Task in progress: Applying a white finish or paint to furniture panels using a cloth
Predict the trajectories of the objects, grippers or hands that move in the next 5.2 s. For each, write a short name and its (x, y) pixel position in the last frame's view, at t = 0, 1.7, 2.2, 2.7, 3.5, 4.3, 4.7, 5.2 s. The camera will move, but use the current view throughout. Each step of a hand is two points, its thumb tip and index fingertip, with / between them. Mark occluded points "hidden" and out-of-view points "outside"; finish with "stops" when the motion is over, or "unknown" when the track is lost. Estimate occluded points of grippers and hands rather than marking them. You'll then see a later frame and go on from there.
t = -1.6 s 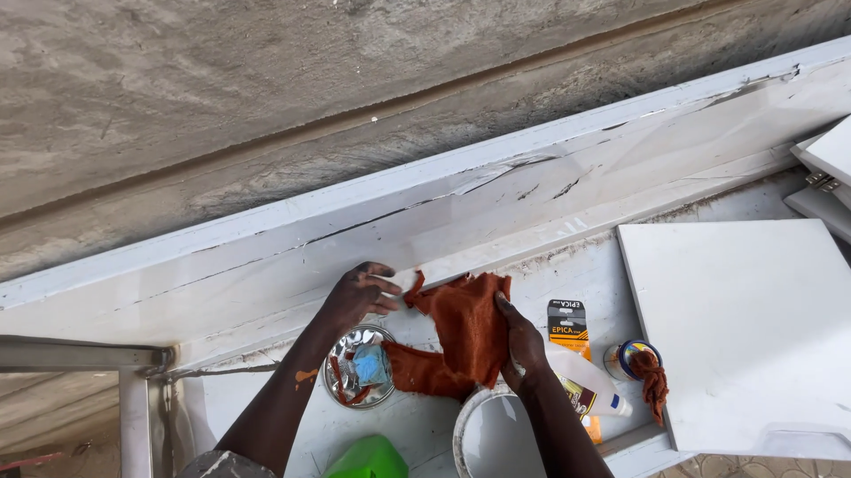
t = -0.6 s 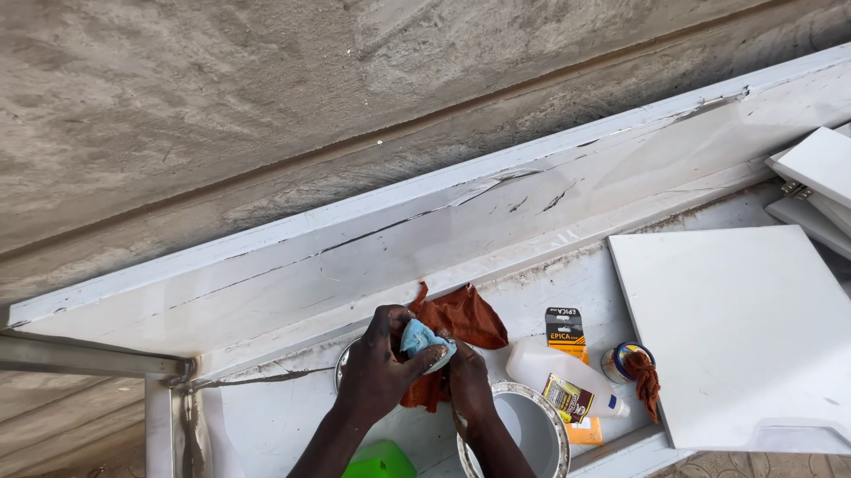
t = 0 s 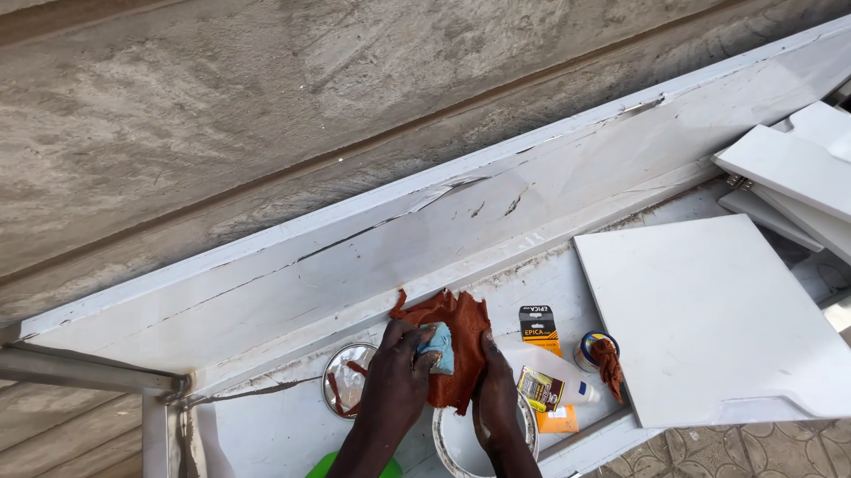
rust-brown cloth: (456, 348) (454, 415) (446, 408) (469, 409) (440, 371) (473, 409) (484, 445) (473, 387)
thin brown cloth strip: (340, 404) (340, 404) (340, 404) (340, 404) (366, 399) (467, 383) (505, 404) (486, 437)
right hand: (486, 335)/(465, 320) (431, 399)/(452, 383) (428, 399)/(433, 377) (447, 390)/(444, 389) (444, 384)/(437, 389) (491, 389)/(473, 412) (492, 403)/(487, 418) (492, 376)/(498, 364)

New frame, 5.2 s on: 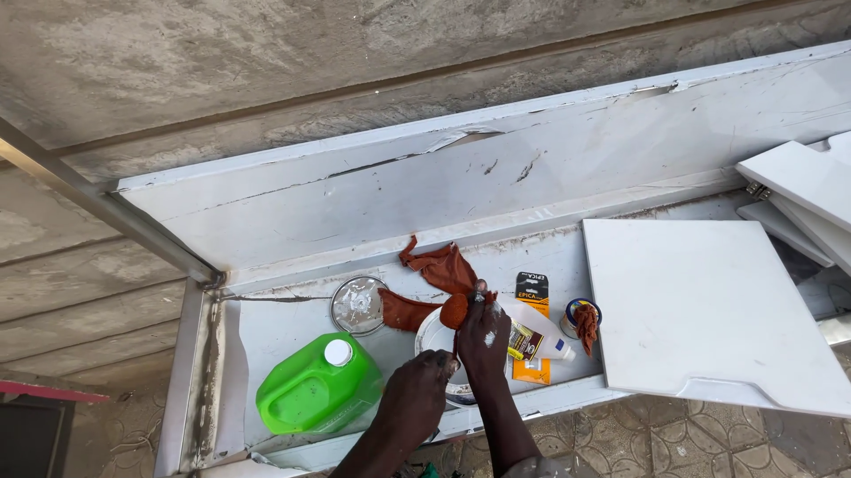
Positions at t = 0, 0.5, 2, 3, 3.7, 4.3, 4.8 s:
rust-brown cloth: (455, 312) (431, 335) (403, 324) (396, 391) (403, 375) (385, 401) (408, 392)
thin brown cloth strip: (456, 348) (447, 320) hidden hidden hidden hidden hidden
left hand: (444, 367)/(453, 377) (430, 301)/(431, 310) (385, 302)/(396, 315) (420, 360)/(404, 371) (412, 346)/(408, 347) (399, 350)/(400, 362) (408, 338)/(409, 329)
right hand: (474, 307)/(480, 296) (435, 343)/(447, 327) (405, 339)/(406, 322) (418, 386)/(408, 388) (417, 367)/(417, 367) (401, 385)/(396, 370) (421, 378)/(418, 387)

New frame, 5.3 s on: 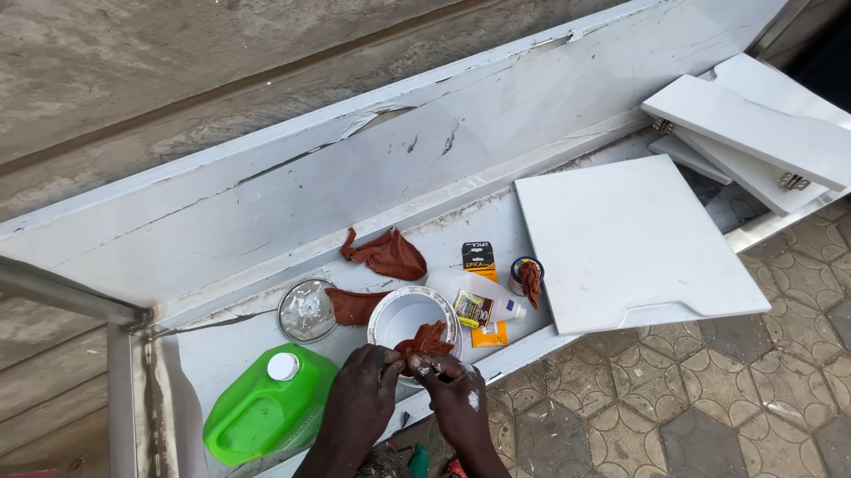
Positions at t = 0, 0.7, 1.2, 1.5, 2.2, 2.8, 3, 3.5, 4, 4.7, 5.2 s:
rust-brown cloth: (424, 345) (435, 369) (422, 352) (402, 356) (431, 401) (453, 383) (452, 370) (458, 379) (427, 370) (380, 380) (348, 380)
left hand: (395, 368)/(398, 364) (407, 361)/(407, 372) (421, 413)/(419, 398) (421, 386)/(414, 383) (428, 371)/(436, 374) (452, 361)/(453, 354) (449, 380)/(454, 367) (440, 385)/(442, 382) (403, 384)/(392, 398) (370, 397)/(378, 379) (301, 381)/(304, 359)
right hand: (414, 359)/(408, 365) (457, 353)/(461, 367) (438, 354)/(429, 357) (421, 380)/(411, 388) (441, 390)/(442, 395) (474, 380)/(467, 356) (471, 368)/(468, 369) (463, 372)/(457, 391) (454, 358)/(451, 357) (398, 395)/(400, 366) (321, 397)/(338, 359)

